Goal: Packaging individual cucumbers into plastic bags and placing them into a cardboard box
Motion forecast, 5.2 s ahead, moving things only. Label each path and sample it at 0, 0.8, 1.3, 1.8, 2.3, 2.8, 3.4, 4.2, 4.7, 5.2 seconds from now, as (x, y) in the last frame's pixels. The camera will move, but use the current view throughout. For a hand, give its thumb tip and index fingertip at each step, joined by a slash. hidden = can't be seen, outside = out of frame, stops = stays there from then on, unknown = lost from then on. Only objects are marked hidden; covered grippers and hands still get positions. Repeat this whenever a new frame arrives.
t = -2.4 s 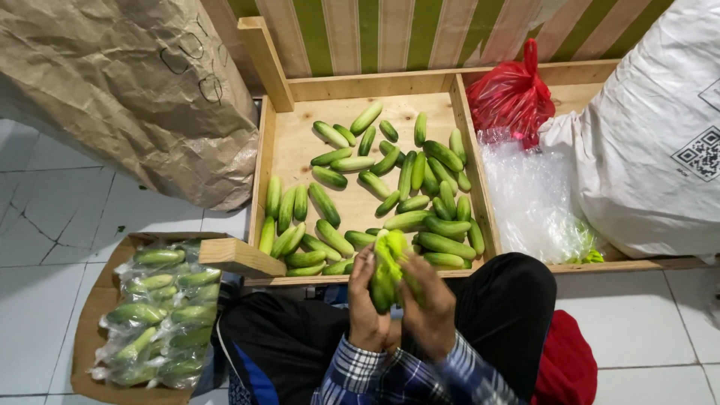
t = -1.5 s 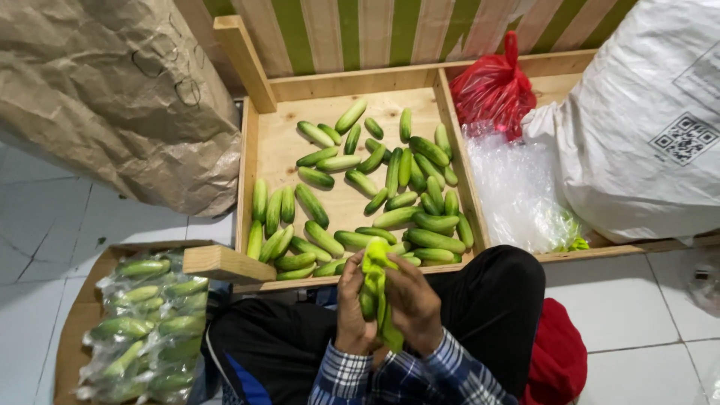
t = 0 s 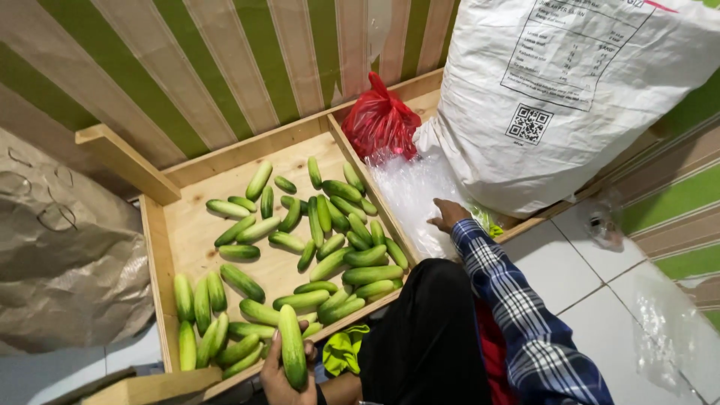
green cucumber: (292, 345) (289, 346) (278, 339) (280, 330) (302, 313) (334, 262) (335, 263) (319, 269) (297, 276) (292, 290)
small clear plastic bag: hidden (418, 209) (300, 283) (275, 290) (274, 288) (301, 301) (286, 303) (283, 292) (279, 295) (277, 303)
left hand: (275, 332)/(292, 320) (273, 333)/(291, 322) (261, 327)/(279, 323) (264, 323)/(265, 303) (278, 318)/(274, 300) (273, 301)/(275, 301) (274, 292)/(274, 293) (274, 299)/(271, 289) (266, 287)/(264, 283) (260, 285)/(263, 281)
right hand: (427, 222)/(434, 199) (434, 203)/(427, 191) (336, 288)/(317, 288) (288, 320)/(286, 312) (295, 305)/(294, 300) (313, 286)/(318, 255) (320, 287)/(320, 264) (290, 291)/(299, 276) (302, 300)/(292, 261) (302, 306)/(284, 281)

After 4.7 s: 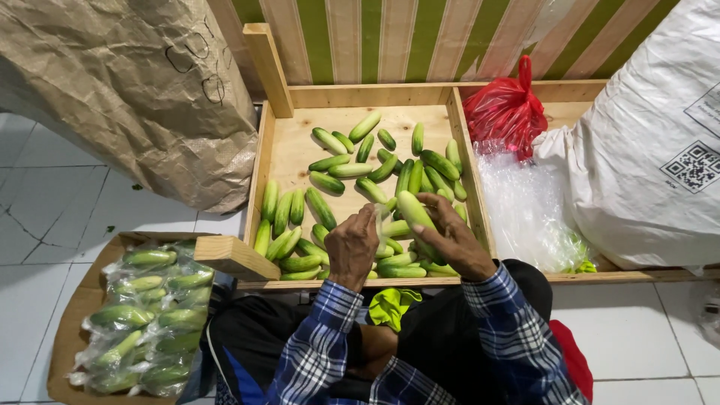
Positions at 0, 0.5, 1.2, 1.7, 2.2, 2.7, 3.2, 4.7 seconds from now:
green cucumber: (415, 213) (403, 223) (395, 226) (394, 223) (383, 241) (391, 234) (386, 261) (401, 260)
small clear plastic bag: (382, 225) (383, 230) (387, 226) (387, 225) (383, 233) (390, 228) (390, 250) (402, 252)
left hand: (374, 213)/(374, 209) (375, 208)/(377, 206) (384, 203)/(392, 200) (383, 201)/(387, 200) (372, 203)/(376, 203) (381, 219)/(369, 195) (392, 233)/(383, 227) (392, 245)/(391, 241)
right hand: (414, 235)/(414, 198) (405, 241)/(399, 212) (397, 239)/(388, 212) (399, 237)/(390, 209) (397, 233)/(399, 231) (418, 224)/(412, 218) (415, 235)/(409, 237) (410, 230)/(409, 220)

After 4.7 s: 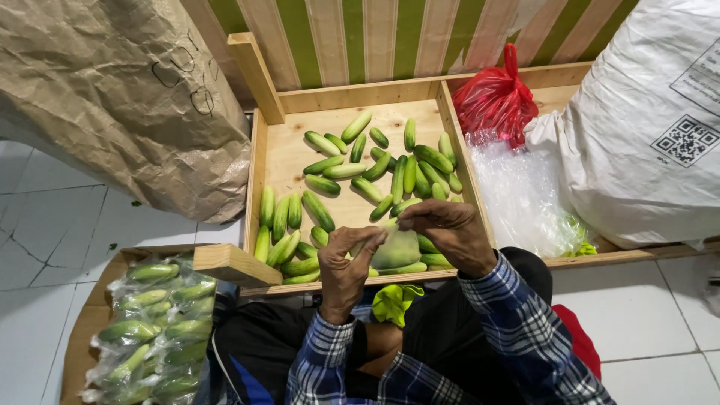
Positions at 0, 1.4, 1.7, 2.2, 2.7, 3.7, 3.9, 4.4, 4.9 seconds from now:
green cucumber: (394, 254) (388, 252) (397, 280) (392, 267) (391, 275) (407, 279) (410, 276) (390, 268) (392, 296)
small clear plastic bag: (394, 246) (389, 244) (395, 269) (392, 253) (392, 262) (408, 268) (410, 267) (393, 259) (395, 279)
left hand: (384, 240)/(382, 236) (390, 225)/(386, 221) (393, 229)/(385, 224) (393, 230)/(388, 225) (398, 245)/(384, 233) (402, 255)/(411, 238) (407, 254)/(399, 243) (401, 246)/(389, 244) (399, 251)/(410, 258)
right hand: (400, 224)/(399, 214) (396, 233)/(402, 199) (398, 230)/(402, 222) (407, 244)/(402, 231) (405, 246)/(411, 236) (412, 248)/(416, 237) (410, 250)/(416, 241) (405, 250)/(405, 242) (408, 236)/(403, 243)

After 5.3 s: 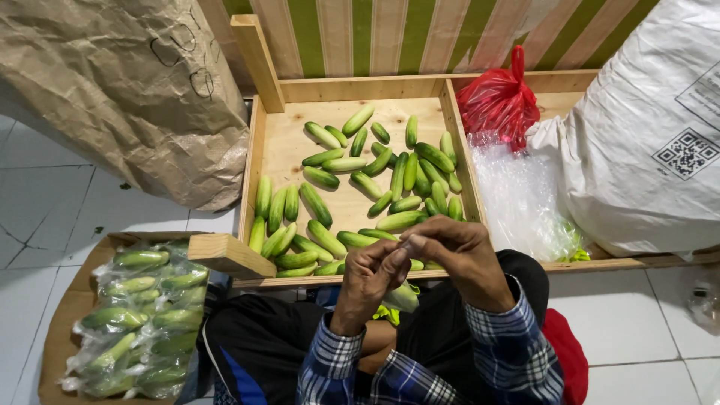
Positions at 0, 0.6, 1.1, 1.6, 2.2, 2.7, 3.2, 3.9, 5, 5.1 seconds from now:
green cucumber: (399, 297) (391, 295) (389, 292) (380, 258) (392, 273) (391, 270) (391, 267) (393, 261) hidden hidden
small clear plastic bag: (401, 286) (392, 282) (391, 280) (384, 254) (395, 256) (375, 252) (392, 262) (388, 252) (374, 261) (373, 259)
left hand: (407, 248)/(415, 258) (390, 243)/(403, 250) (393, 247)/(397, 260) (392, 254)/(406, 238) (388, 235)/(395, 250) (382, 250)/(377, 253) (374, 246)/(379, 238) (379, 242)/(379, 241) (374, 256)/(370, 252) (375, 255)/(372, 250)
right hand: (409, 238)/(405, 232) (434, 210)/(422, 206) (392, 257)/(392, 237) (394, 242)/(397, 235) (402, 251)/(405, 247) (391, 273)/(393, 270) (393, 253)/(390, 250) (381, 233)/(391, 223) (377, 262)/(375, 250) (379, 260)/(376, 250)

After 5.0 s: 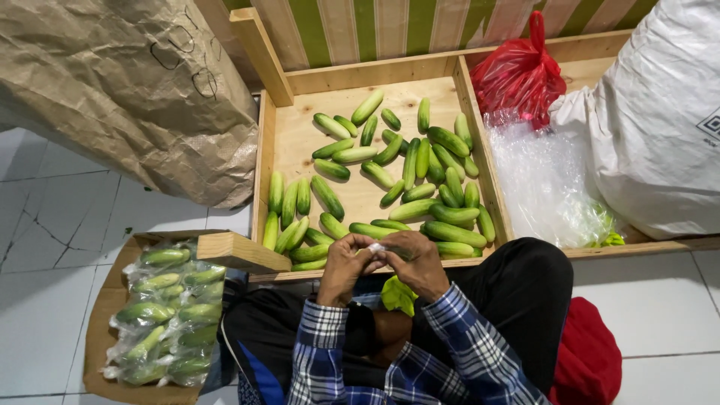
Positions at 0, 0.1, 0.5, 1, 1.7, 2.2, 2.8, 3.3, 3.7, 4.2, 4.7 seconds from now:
small clear plastic bag: (378, 253) (378, 251) (381, 247) (389, 249) (387, 245) (389, 239) (389, 241) (379, 247) (383, 242) (379, 245) (376, 246)
left hand: (379, 248)/(375, 243) (380, 247)/(377, 242) (382, 243)/(378, 236) (390, 245)/(387, 240) (385, 239)/(377, 233) (385, 234)/(385, 230) (381, 236)/(382, 231) (382, 232)/(383, 227) (376, 227)/(379, 222) (364, 228)/(370, 228) (367, 233)/(364, 230)
right hand: (380, 254)/(377, 242) (383, 252)/(379, 242) (387, 246)/(383, 240) (399, 245)/(393, 243) (391, 241)/(387, 239) (390, 237)/(387, 235) (393, 237)/(386, 233) (386, 241)/(382, 226) (382, 240)/(393, 222) (379, 239)/(385, 223) (374, 241)/(373, 221)

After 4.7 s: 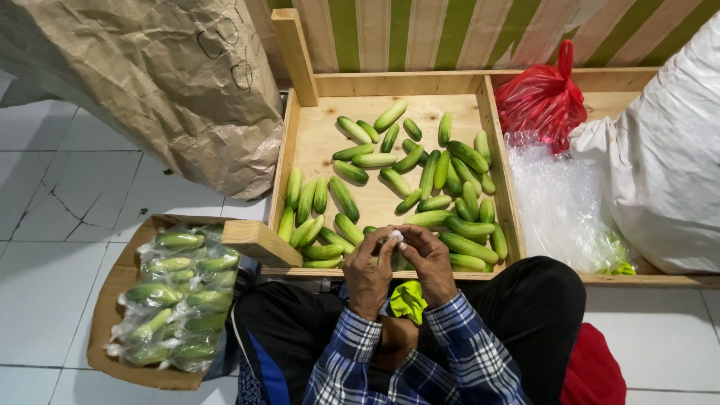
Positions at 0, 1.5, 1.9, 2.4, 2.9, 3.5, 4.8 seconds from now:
green cucumber: (397, 260) (203, 289) (210, 282) (210, 278) (216, 279) stops
small clear plastic bag: (396, 251) (197, 291) (207, 283) (208, 278) (214, 279) stops
left hand: (395, 236)/(393, 232) (146, 294)/(149, 298) (161, 284)/(163, 286) (173, 278)/(174, 280) (176, 279)/(168, 284) (205, 285)/(205, 278) (319, 244)/(317, 225)
right hand: (397, 246)/(397, 225) (217, 297)/(215, 280) (229, 291)/(220, 276) (219, 300)/(224, 290) (217, 299)/(219, 291) (249, 313)/(244, 295) (323, 229)/(320, 226)

